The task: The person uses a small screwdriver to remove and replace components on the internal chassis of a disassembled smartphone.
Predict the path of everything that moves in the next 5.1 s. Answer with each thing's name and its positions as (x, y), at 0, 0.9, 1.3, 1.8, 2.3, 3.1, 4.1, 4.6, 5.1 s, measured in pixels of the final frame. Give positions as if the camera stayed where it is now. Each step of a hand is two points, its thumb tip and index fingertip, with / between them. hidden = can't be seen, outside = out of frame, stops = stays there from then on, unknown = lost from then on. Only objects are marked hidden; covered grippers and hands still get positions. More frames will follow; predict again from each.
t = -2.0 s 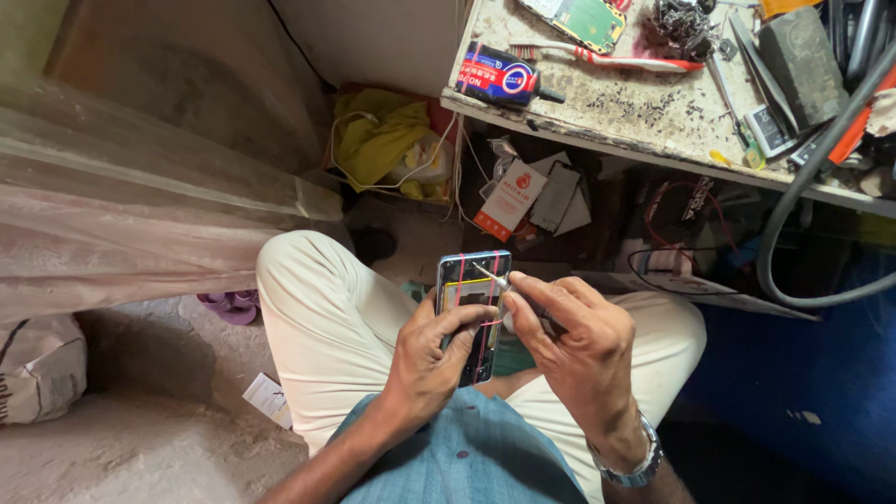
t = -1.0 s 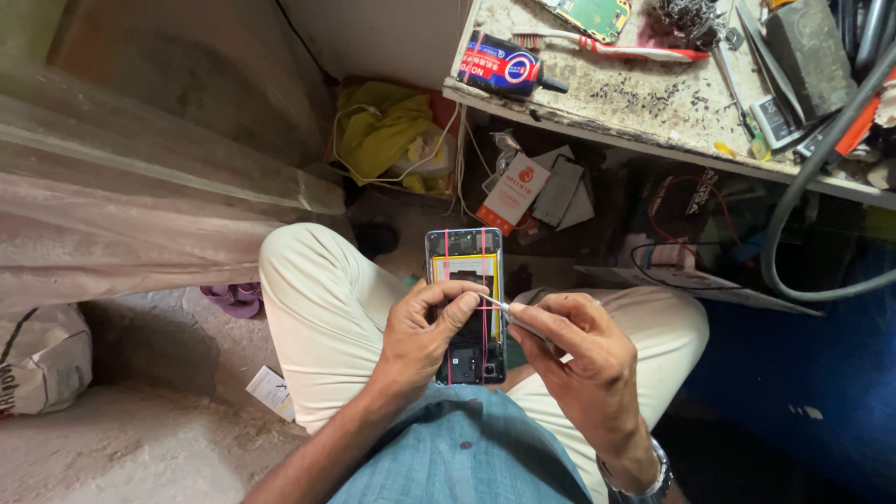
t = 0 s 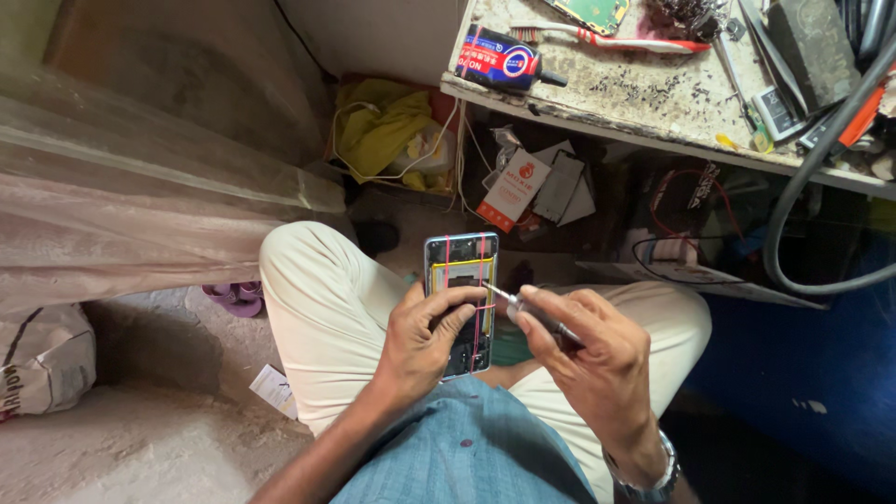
opened smartphone with pink rubber bands: (461, 304) (462, 296) (458, 279) (455, 276) (453, 276) (447, 281) (458, 276) (459, 275) (408, 319)
small grey precision screwdriver: (535, 314) (519, 289) (517, 287) (518, 292) (513, 288) (522, 292) (517, 292) (517, 289) (752, 116)
left hand: (471, 309)/(483, 293) (467, 322)/(484, 293) (451, 322)/(475, 286) (451, 322)/(473, 286) (443, 318)/(471, 285) (435, 324)/(468, 288) (442, 326)/(472, 286) (447, 321)/(475, 287) (413, 321)/(426, 307)
right hand: (521, 318)/(529, 286) (502, 290)/(513, 262) (508, 284)/(515, 263) (497, 300)/(517, 270) (500, 281)/(503, 264) (504, 293)/(506, 261) (507, 276)/(502, 275) (510, 282)/(503, 272) (731, 112)/(737, 91)

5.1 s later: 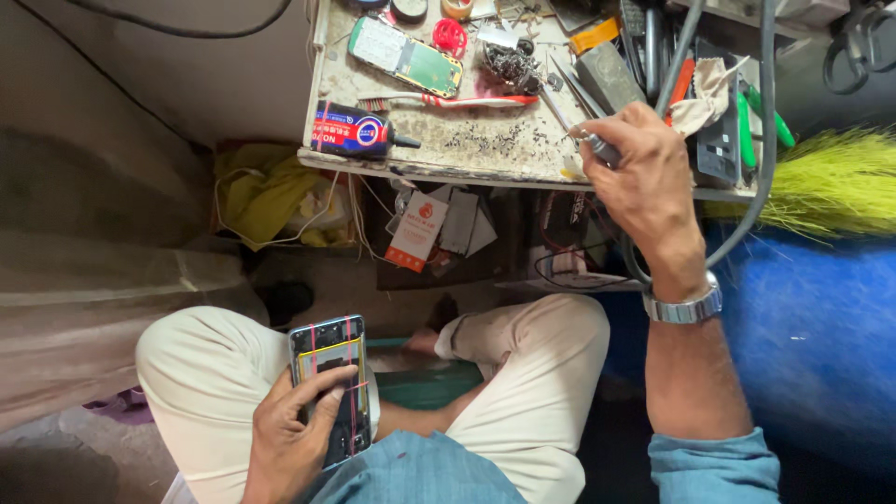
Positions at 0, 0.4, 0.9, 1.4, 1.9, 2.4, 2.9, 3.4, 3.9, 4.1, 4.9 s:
opened smartphone with pink rubber bands: (332, 389) (327, 383) (329, 388) (334, 388) (328, 390) (328, 392) (325, 390) (408, 373) (418, 385) (415, 390) (408, 399)
small grey precision screwdriver: (599, 147) (582, 156) (601, 142) (594, 129) (593, 127) (582, 127) (590, 123) (449, 357) (458, 391) (480, 372) (465, 405)
left hand: (338, 390)/(349, 372) (334, 389)/(345, 366) (337, 389)/(346, 368) (339, 390)/(350, 368) (335, 392)/(344, 368) (335, 391)/(343, 369) (333, 391)/(342, 369) (409, 363)/(422, 356) (420, 381)/(428, 384) (404, 377)/(417, 378) (417, 399)/(421, 398)
right hand: (582, 146)/(582, 128) (572, 159)/(570, 141) (579, 143)/(578, 127) (573, 134)/(584, 125) (586, 131)/(587, 123) (580, 128)/(587, 132) (588, 125)/(598, 118) (442, 357)/(438, 341) (435, 394)/(429, 375) (450, 386)/(444, 342) (442, 412)/(431, 391)

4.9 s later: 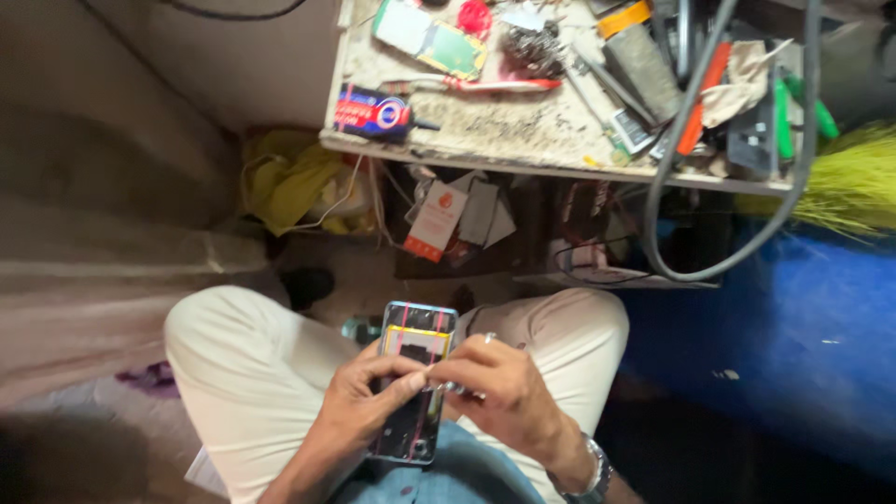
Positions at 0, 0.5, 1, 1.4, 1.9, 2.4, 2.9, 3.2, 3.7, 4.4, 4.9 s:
opened smartphone with pink rubber bands: (412, 382) (384, 380) (297, 391) (316, 384) (412, 354) (414, 366) (406, 356) (403, 352) (399, 348) (399, 350) (391, 351)
small grey precision screwdriver: (469, 388) (581, 203) (601, 130) (626, 112) (460, 351) (473, 339) (473, 358) (470, 358) (463, 359) (465, 358) (472, 354)
left hand: (421, 382)/(425, 381) (389, 378)/(396, 366) (296, 391)/(303, 376) (318, 379)/(323, 363) (413, 346)/(424, 344) (407, 339)/(423, 347) (401, 338)/(415, 341) (404, 341)/(416, 343) (405, 341)/(415, 341) (399, 341)/(411, 342) (397, 349)/(408, 334)
right hand: (445, 394)/(435, 373) (553, 195)/(564, 193) (578, 126)/(585, 113) (599, 106)/(610, 103) (429, 353)/(430, 337) (436, 346)/(444, 319) (459, 366)/(465, 339) (454, 365)/(459, 339) (448, 370)/(449, 347) (450, 365)/(455, 343) (458, 361)/(464, 335)

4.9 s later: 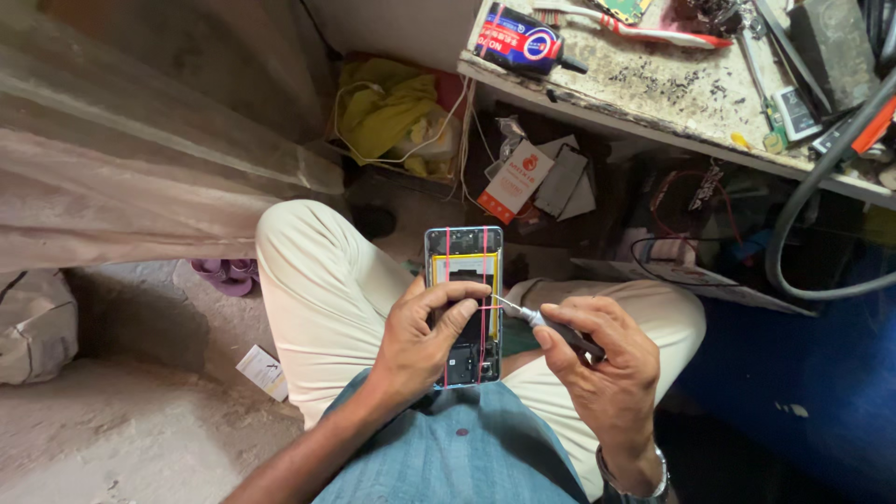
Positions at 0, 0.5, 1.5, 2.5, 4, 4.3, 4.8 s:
opened smartphone with pink rubber bands: (465, 305) (469, 306) (469, 314) (465, 315) (463, 293) stops
small grey precision screwdriver: (553, 328) (540, 309) (539, 301) (534, 298) (528, 295) stops
left hand: (472, 305)/(484, 293) (472, 313)/(488, 296) (472, 318)/(487, 300) (471, 326)/(486, 302) (460, 332)/(481, 302) stops
right hand: (535, 331)/(549, 307) (532, 314)/(542, 293) (519, 298)/(530, 272) (518, 303)/(527, 276) (506, 291)/(522, 279) (503, 310)/(529, 268) (511, 286)/(521, 268)

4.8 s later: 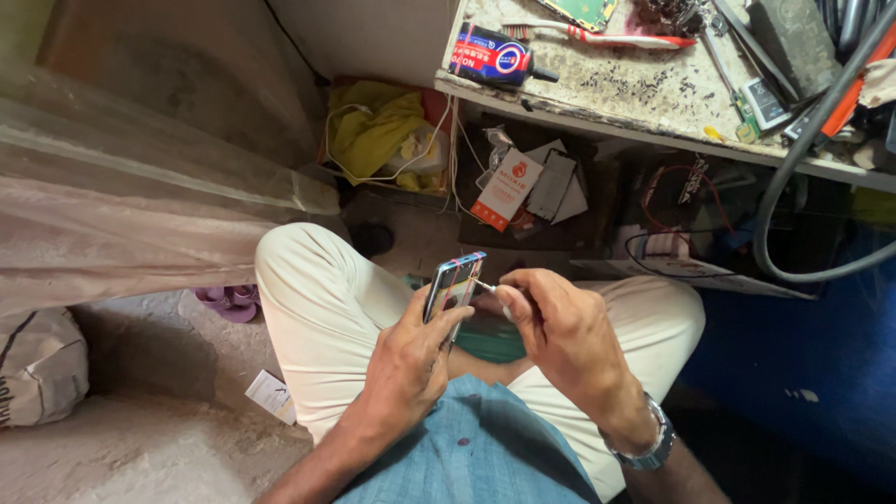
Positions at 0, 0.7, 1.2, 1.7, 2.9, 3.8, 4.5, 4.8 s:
opened smartphone with pink rubber bands: (451, 297) (448, 288) (454, 286) (450, 287) (453, 291) (461, 343) (385, 339) (341, 328)
small grey precision screwdriver: (511, 298) (513, 300) (519, 298) (514, 300) (516, 301) (596, 291) (665, 259) (812, 182)
left hand: (446, 340)/(469, 307) (443, 339)/(467, 302) (438, 344)/(470, 303) (436, 344)/(466, 303) (440, 344)/(468, 307) (464, 332)/(478, 323) (380, 338)/(391, 331) (337, 333)/(347, 325)
right hand: (498, 291)/(506, 273) (494, 304)/(512, 272) (503, 287)/(512, 266) (493, 305)/(510, 263) (501, 287)/(511, 262) (611, 272)/(583, 275) (665, 258)/(654, 237) (769, 166)/(764, 165)

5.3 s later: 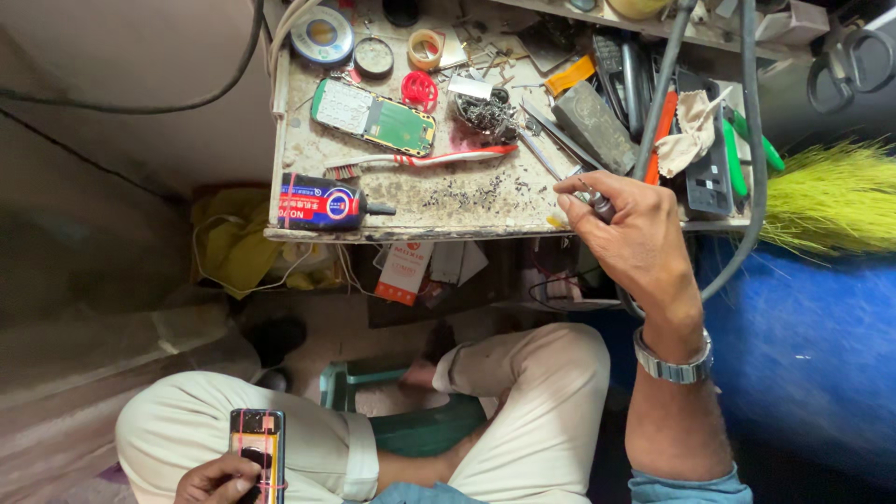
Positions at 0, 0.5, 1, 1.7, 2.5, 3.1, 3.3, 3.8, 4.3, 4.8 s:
small grey precision screwdriver: (599, 204) (606, 200) (600, 196) (603, 177) (534, 129) (569, 180) (566, 182) (576, 182) (555, 203) (558, 200)
right hand: (565, 200)/(564, 185) (573, 197)/(572, 182) (565, 194)/(566, 179) (567, 165)/(567, 152) (503, 125)/(512, 121) (535, 183)/(541, 175) (530, 182)/(533, 180) (533, 177)/(530, 170) (530, 199)/(521, 189) (536, 201)/(526, 188)

